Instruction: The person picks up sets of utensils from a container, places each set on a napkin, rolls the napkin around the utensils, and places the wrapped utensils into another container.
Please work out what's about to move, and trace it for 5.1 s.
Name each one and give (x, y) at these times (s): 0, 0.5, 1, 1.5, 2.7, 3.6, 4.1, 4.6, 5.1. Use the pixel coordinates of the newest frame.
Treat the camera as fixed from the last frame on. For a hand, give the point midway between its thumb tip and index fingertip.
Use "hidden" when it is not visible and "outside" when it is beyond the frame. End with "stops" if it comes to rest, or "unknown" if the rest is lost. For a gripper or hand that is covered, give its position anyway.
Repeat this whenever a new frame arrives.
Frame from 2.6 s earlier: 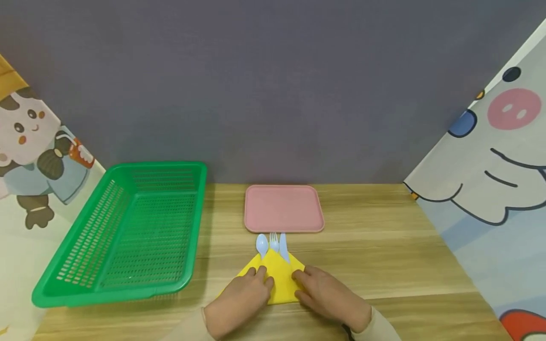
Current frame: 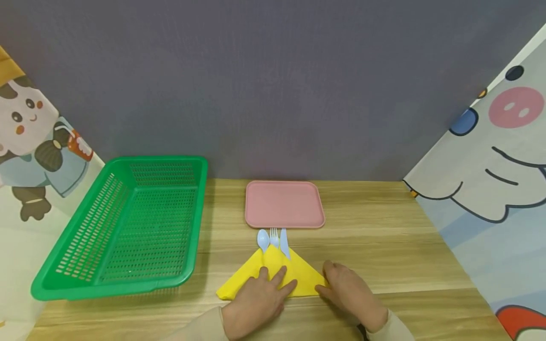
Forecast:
left hand: (292, 298) (292, 296) (291, 295) (290, 294) (285, 301) (275, 301) (273, 295) (268, 289) (266, 289)
right hand: (325, 287) (324, 285) (310, 283) (308, 281) (294, 283) (287, 284) (287, 283) (287, 283) (281, 289)

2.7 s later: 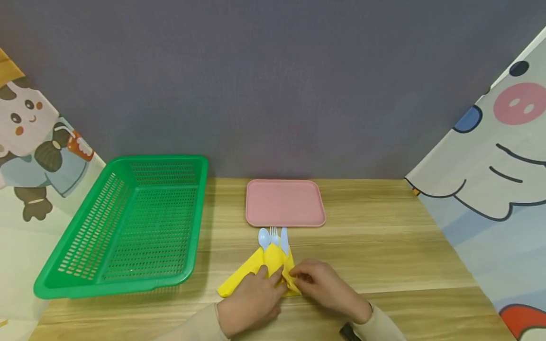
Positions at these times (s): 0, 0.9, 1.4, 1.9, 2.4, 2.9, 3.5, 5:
left hand: (286, 300) (275, 299) (274, 293) (268, 288) (266, 288) (266, 287) (261, 298) (237, 299)
right hand: (294, 282) (288, 283) (288, 281) (287, 282) (282, 287) (279, 287) (276, 291) (274, 293)

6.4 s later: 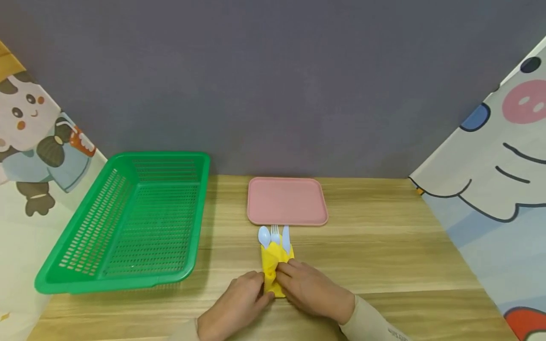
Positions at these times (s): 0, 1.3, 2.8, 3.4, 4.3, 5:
left hand: (271, 296) (279, 285) (285, 295) (282, 299) (281, 288) (273, 267)
right hand: (281, 285) (284, 282) (296, 287) (299, 285) stops

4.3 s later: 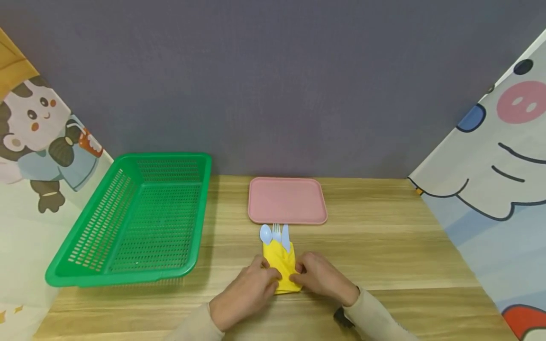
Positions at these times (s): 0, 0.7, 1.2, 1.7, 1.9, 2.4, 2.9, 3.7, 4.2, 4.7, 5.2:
yellow napkin with light blue utensils: (280, 261) (281, 263) (282, 265) (277, 267) (273, 263) (266, 250) (262, 246) (258, 246) (253, 237) (258, 237) (261, 238)
left hand: (281, 284) (273, 264) (292, 283) (291, 284) (286, 281) (277, 271) (272, 263) (267, 262) (263, 254) (268, 251) (272, 254)
right hand: (299, 281) (301, 281) (302, 283) (296, 289) (293, 286) (286, 280) (286, 277) (284, 271) (282, 262) (276, 264) (274, 264)

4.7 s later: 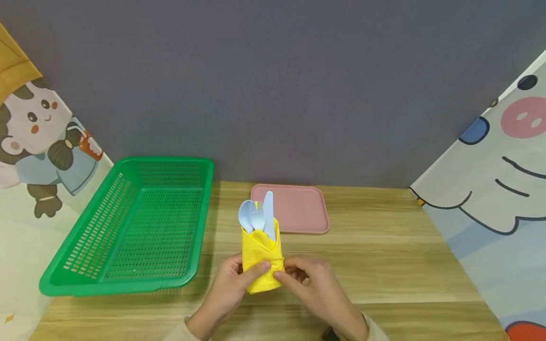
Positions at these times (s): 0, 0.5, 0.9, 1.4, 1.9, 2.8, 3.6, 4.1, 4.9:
yellow napkin with light blue utensils: (261, 247) (264, 249) (262, 247) (265, 243) (262, 242) (221, 214) (181, 201) (185, 208) (187, 215)
left hand: (271, 263) (275, 265) (272, 263) (268, 263) (267, 263) (223, 235) (180, 214) (180, 219) (181, 228)
right hand: (279, 276) (277, 276) (275, 274) (276, 269) (280, 264) (281, 270) (291, 271) (291, 268) (286, 266)

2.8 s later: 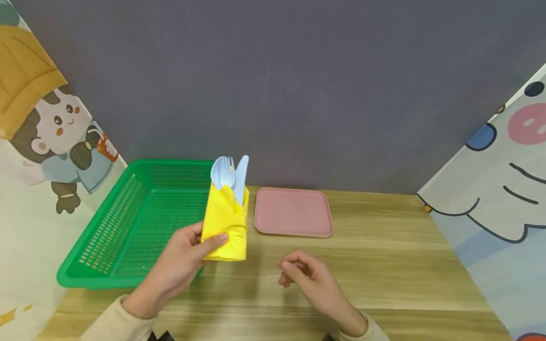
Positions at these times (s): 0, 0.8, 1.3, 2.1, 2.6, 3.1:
yellow napkin with light blue utensils: (227, 213) (190, 202) (193, 208) (194, 216) stops
left hand: (229, 234) (188, 214) (188, 219) (188, 228) (181, 233) (189, 235)

